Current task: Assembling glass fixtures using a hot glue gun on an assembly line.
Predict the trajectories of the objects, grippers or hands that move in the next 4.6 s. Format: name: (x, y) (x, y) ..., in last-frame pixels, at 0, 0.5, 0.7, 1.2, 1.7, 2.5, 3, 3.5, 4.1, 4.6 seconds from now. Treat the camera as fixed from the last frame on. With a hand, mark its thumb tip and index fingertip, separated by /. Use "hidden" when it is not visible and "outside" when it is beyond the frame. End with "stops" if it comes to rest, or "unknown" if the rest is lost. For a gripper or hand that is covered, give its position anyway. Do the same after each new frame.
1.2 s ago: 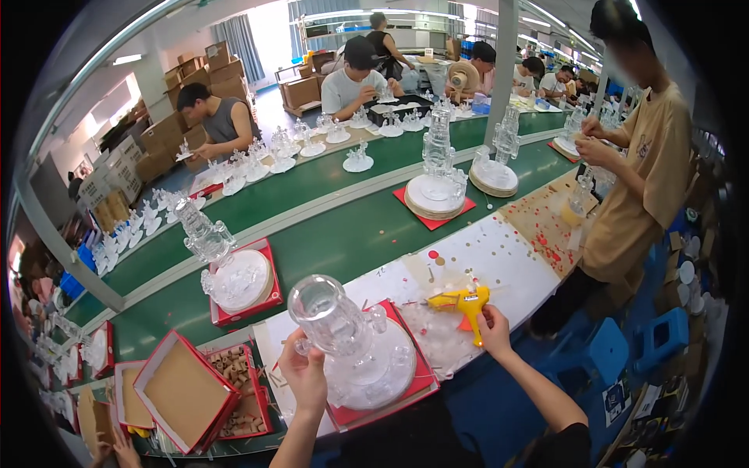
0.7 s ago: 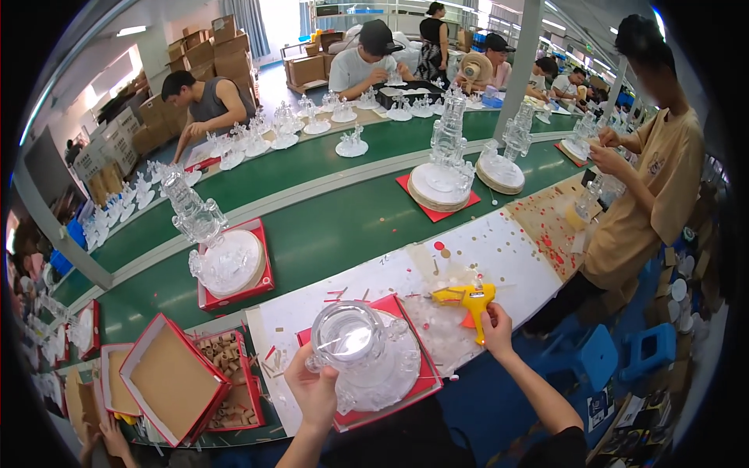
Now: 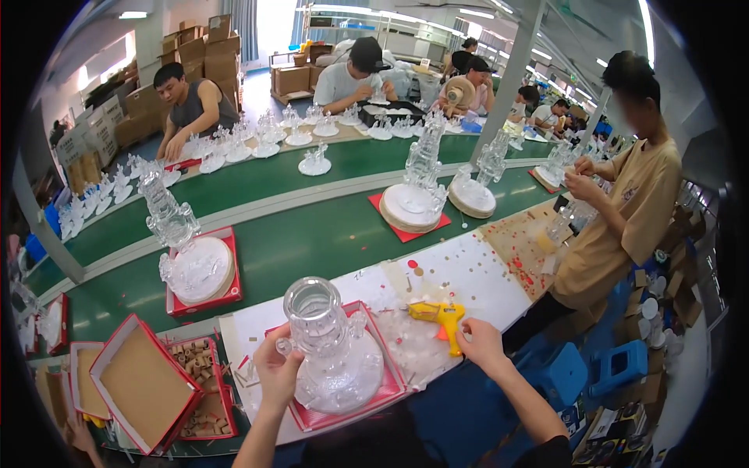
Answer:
yellow hot glue gun: (445, 316) (445, 316) (445, 316) (445, 316) (445, 316) (445, 316) (445, 316) (450, 315) (447, 364) (436, 398)
clear glass fixture on round white base: (329, 349) (321, 354) (323, 343) (325, 350) (351, 346) (332, 371) (316, 326) stops
red square box tray: (342, 370) (342, 370) (342, 370) (341, 361) (331, 369) (327, 390) (324, 350) stops
left hand: (292, 351)/(287, 327) (310, 353)/(320, 344) (310, 348)/(319, 334) (309, 428)/(307, 412) (331, 438)/(333, 422) (284, 409)/(309, 395) (213, 359)/(210, 353) (212, 363)/(211, 355) (210, 376)/(209, 370) (257, 411)/(264, 399)
right hand: (456, 339)/(463, 333) (333, 345)/(325, 330) (323, 341)/(316, 325) (399, 405)/(392, 387) (412, 382)/(407, 374) (335, 345)/(354, 266) (414, 312)/(419, 292) (454, 336)/(454, 331) (448, 385)/(432, 370) (435, 424)/(416, 394)

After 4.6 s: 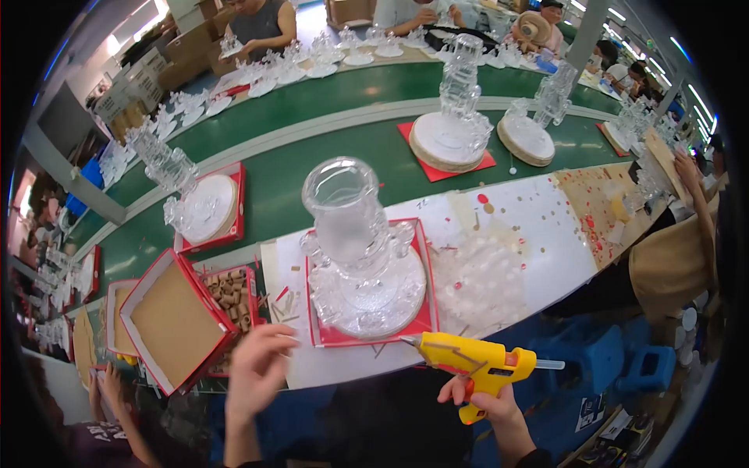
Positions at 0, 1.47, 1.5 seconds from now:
yellow hot glue gun: (482, 365) (468, 385) (468, 385)
left hand: (282, 355)/(290, 342) (365, 379)/(360, 363) (365, 379)/(360, 362)
right hand: (474, 396)/(461, 355) (459, 414)/(445, 381) (459, 414)/(445, 381)

